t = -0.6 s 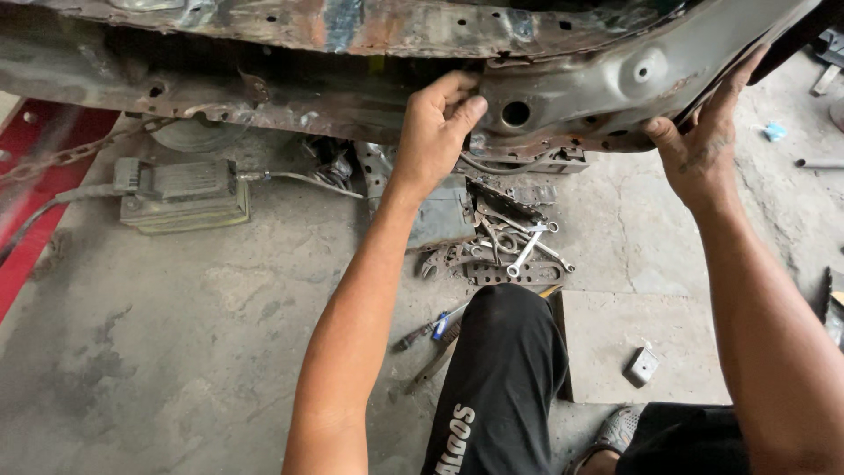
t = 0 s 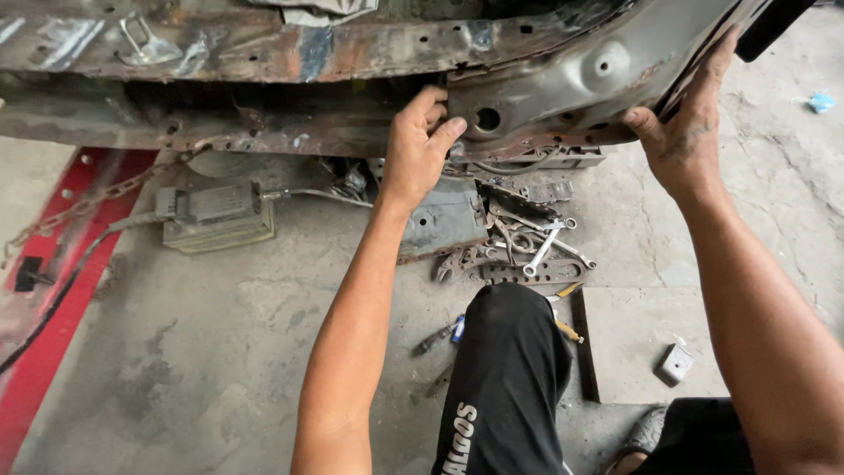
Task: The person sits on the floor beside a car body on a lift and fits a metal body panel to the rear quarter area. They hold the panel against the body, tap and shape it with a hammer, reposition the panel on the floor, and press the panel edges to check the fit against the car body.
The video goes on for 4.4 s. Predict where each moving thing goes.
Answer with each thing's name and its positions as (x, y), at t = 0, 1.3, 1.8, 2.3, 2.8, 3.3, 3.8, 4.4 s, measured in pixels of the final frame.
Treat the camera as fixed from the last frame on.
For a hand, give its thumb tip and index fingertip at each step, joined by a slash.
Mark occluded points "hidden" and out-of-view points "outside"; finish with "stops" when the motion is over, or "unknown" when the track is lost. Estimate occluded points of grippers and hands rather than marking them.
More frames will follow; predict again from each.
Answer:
curved gray metal body panel: (629, 49) (585, 65) (584, 65) (584, 61) (583, 57) (577, 63) (580, 57) (583, 54)
left hand: (460, 121)/(461, 105) (450, 122)/(430, 124) (455, 121)/(439, 116) (451, 121)/(434, 114) stops
right hand: (620, 131)/(739, 41) (591, 126)/(707, 61) (590, 126)/(704, 61) (590, 124)/(702, 60) (592, 118)/(698, 50) (588, 116)/(638, 54) (597, 114)/(651, 51) (596, 115)/(650, 49)

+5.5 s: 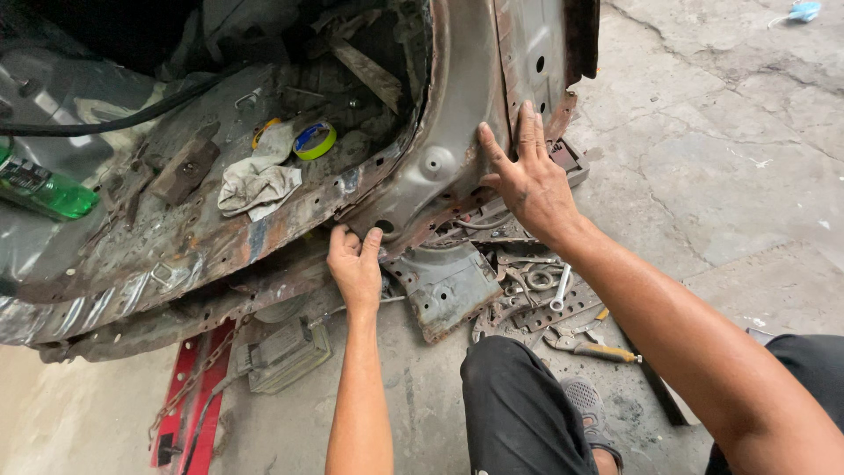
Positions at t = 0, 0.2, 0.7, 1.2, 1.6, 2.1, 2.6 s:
left hand: (376, 230)/(361, 227) (363, 232)/(345, 228) (435, 121)/(406, 93) (446, 113)/(431, 99) (444, 117)/(432, 102) (443, 139)/(426, 91) (442, 138)/(424, 94)

